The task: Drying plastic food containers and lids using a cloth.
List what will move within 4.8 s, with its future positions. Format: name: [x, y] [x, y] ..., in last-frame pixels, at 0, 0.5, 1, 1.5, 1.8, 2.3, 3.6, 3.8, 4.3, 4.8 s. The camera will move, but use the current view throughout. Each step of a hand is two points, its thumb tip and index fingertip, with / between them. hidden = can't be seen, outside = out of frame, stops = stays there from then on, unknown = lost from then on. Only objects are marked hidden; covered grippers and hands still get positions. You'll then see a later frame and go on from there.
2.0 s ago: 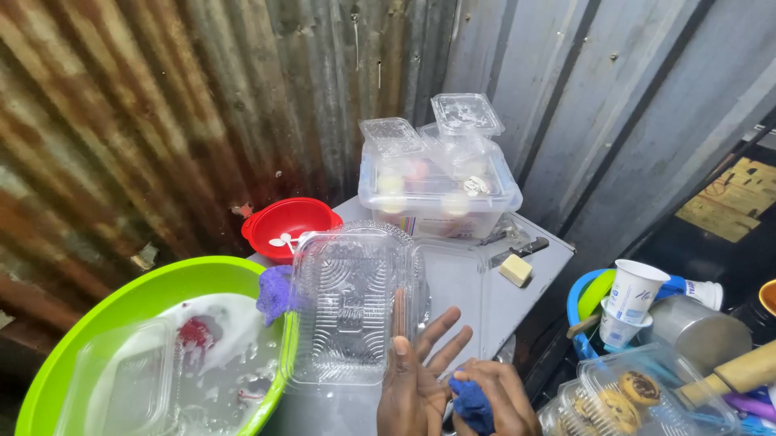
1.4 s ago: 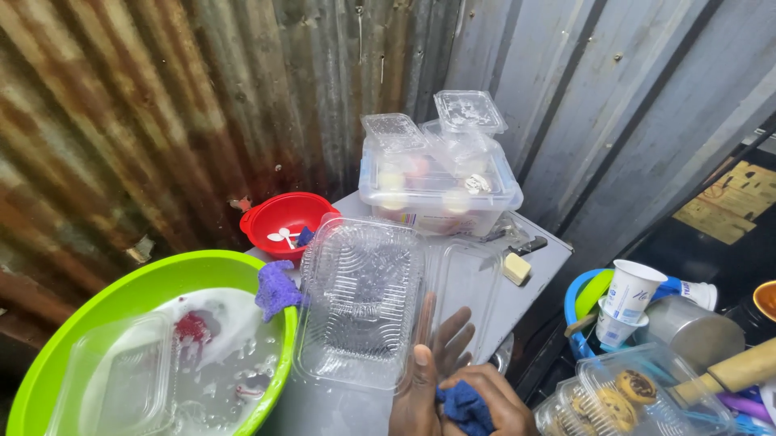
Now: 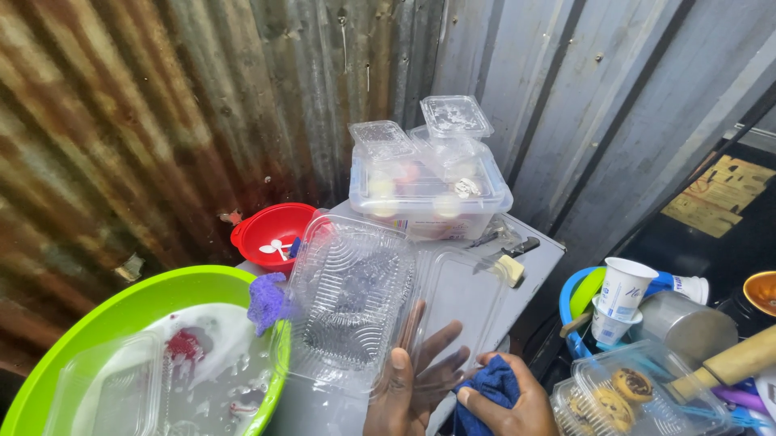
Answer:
clear plastic clamshell container: [398, 315] [395, 301] [387, 301] [379, 316] [380, 322] [379, 328] [379, 329] [377, 328] [381, 336] [379, 336]
blue cloth: [487, 395] [489, 398] [493, 394] [500, 370] [510, 357] [515, 358] [526, 367] [522, 363] [515, 369] [515, 368]
left hand: [393, 351]/[418, 309] [395, 336]/[419, 300] [389, 336]/[417, 302] [388, 351]/[414, 314] [385, 359]/[413, 319] [373, 359]/[417, 336] [368, 360]/[405, 349] [371, 360]/[406, 347] [389, 377]/[404, 338] [396, 384]/[415, 339]
right hand: [460, 385]/[476, 361] [467, 389]/[474, 356] [475, 375]/[482, 343] [487, 346]/[489, 317] [492, 327]/[492, 301] [494, 330]/[486, 315] [494, 353]/[486, 337] [495, 337]/[494, 339] [495, 353]/[493, 324] [494, 341]/[504, 343]

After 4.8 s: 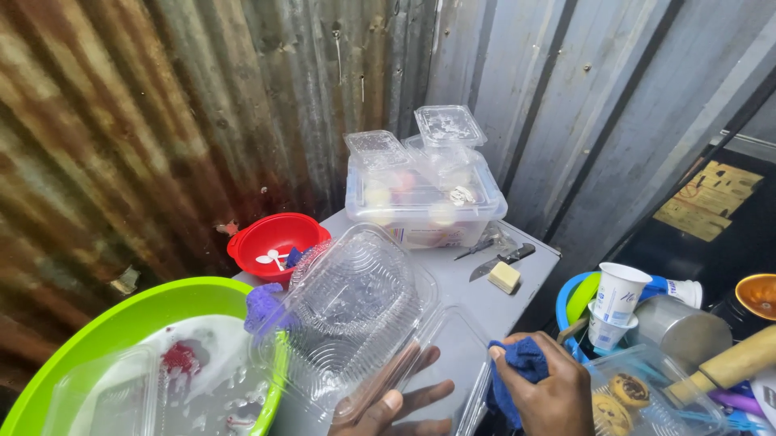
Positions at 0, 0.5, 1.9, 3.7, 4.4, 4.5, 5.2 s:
clear plastic clamshell container: [378, 345] [381, 346] [395, 334] [502, 378] [501, 340] [492, 347] [465, 358]
blue cloth: [515, 375] [511, 375] [493, 399] [479, 403] [472, 395] [459, 391] [434, 379]
left hand: [396, 394]/[415, 348] [405, 403]/[424, 357] [392, 370]/[398, 366] [446, 403]/[436, 335] [402, 393]/[409, 347] [368, 363]/[409, 335] [393, 356]/[425, 343]
right hand: [494, 348]/[503, 350] [488, 354]/[498, 349] [405, 380]/[409, 400] [491, 405]/[486, 366] [485, 406]/[466, 371] [476, 414]/[457, 387] [435, 415]/[422, 384]

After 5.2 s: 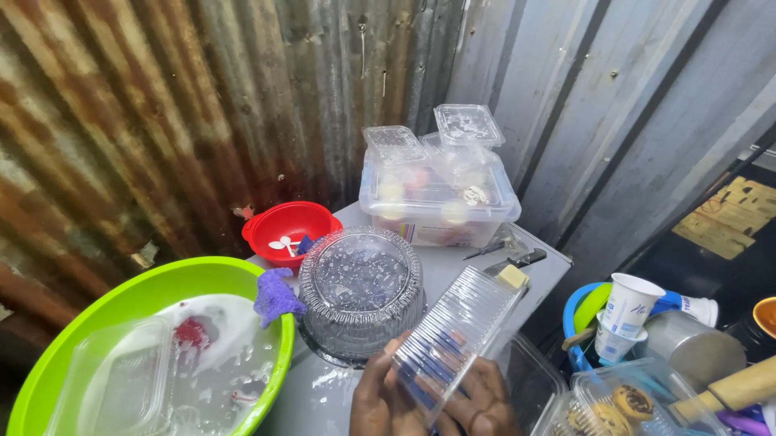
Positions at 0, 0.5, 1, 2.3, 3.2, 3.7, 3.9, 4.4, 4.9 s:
clear plastic clamshell container: [467, 351] [482, 362] [474, 378] [482, 391] [482, 388] [487, 387] [490, 390] [483, 388] [492, 387]
blue cloth: [434, 369] [461, 376] [468, 381] [472, 399] [461, 400] [467, 399] [485, 386] [456, 385] [459, 386]
left hand: [396, 342]/[428, 333] [417, 352]/[459, 340] [436, 374]/[438, 331] [448, 381]/[457, 349] [447, 356]/[458, 324] [455, 364]/[462, 326] [465, 377]/[464, 328] [420, 349]/[465, 332] [441, 338]/[447, 382]
right hand: [433, 404]/[422, 374] [462, 380]/[451, 356] [468, 404]/[465, 391] [475, 381]/[447, 390] [450, 372]/[435, 355] [485, 401]/[468, 358] [516, 383]/[499, 354] [456, 402]/[458, 357] [473, 395]/[447, 374]

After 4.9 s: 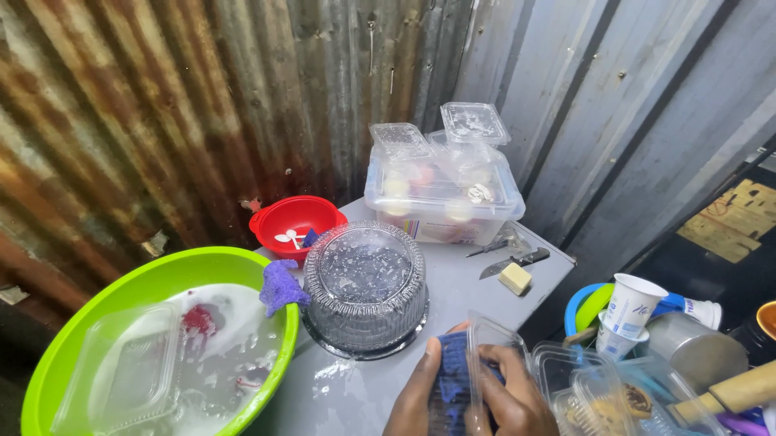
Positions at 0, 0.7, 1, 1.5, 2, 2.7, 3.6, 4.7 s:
clear plastic clamshell container: [491, 378] [485, 374] [491, 369] [484, 376] [481, 370] [465, 354] [464, 380] [492, 352]
blue cloth: [458, 378] [473, 374] [445, 405] [453, 423] [447, 409] [451, 383] [521, 353] [503, 331]
left hand: [442, 330]/[447, 372] [433, 355]/[466, 334] [424, 339]/[442, 314] [437, 330]/[453, 314] [434, 311]/[463, 323] [443, 332]/[434, 314] [394, 323]/[434, 354] [490, 361]/[480, 321]
right hand: [472, 387]/[448, 366] [504, 390]/[495, 366] [465, 419]/[444, 390] outside/[457, 433] outside/[435, 403] [455, 399]/[438, 360] [532, 363]/[518, 340] [501, 380]/[490, 338]

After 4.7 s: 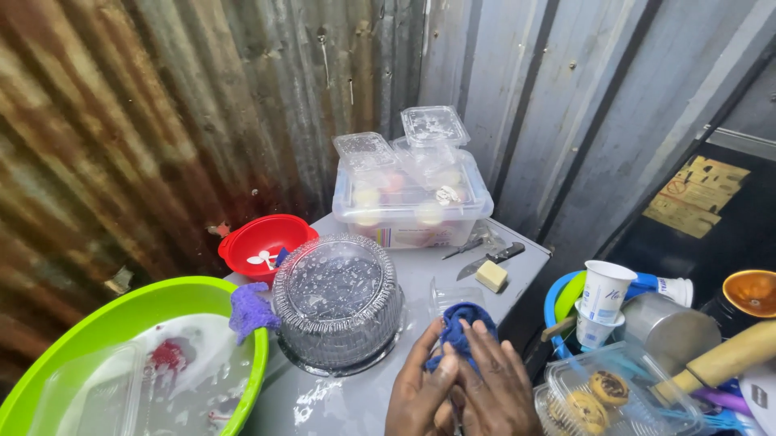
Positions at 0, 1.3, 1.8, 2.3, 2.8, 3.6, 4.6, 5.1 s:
clear plastic clamshell container: [458, 351] [476, 375] [470, 360] [457, 360] [458, 371] [455, 359] [467, 367] [448, 361]
blue cloth: [463, 329] [497, 352] [520, 350] [494, 350] [474, 378] [478, 391] [534, 371] [487, 364]
left hand: [454, 361]/[447, 321] [440, 329]/[468, 351] [513, 396]/[520, 358] [473, 371]/[478, 336] [422, 336]/[438, 369] [461, 391]/[472, 364] [471, 433]/[481, 370] unknown
right hand: [464, 379]/[451, 338] [506, 389]/[487, 363] [526, 351]/[510, 316] [501, 386]/[494, 340] [465, 407]/[464, 365] [484, 391]/[472, 359] [539, 325]/[538, 308] [435, 398]/[407, 357]

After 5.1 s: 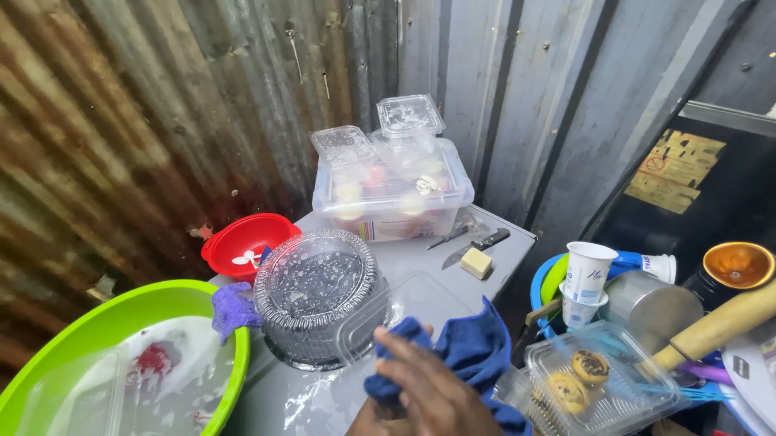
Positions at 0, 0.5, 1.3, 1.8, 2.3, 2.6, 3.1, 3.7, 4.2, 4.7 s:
clear plastic clamshell container: [426, 356] [403, 350] [427, 309] [433, 291] [396, 243] [386, 215] [522, 282] [715, 314] outside outside
blue cloth: [461, 357] [450, 330] [486, 348] [509, 307] [490, 313] [483, 346] [558, 398] outside outside outside
right hand: [412, 394]/[380, 355] [412, 344]/[394, 313] [490, 341]/[492, 319] [521, 300]/[525, 317] [500, 273]/[513, 301] [498, 329]/[509, 327] [568, 354]/[555, 336] outside/[738, 400] outside outside

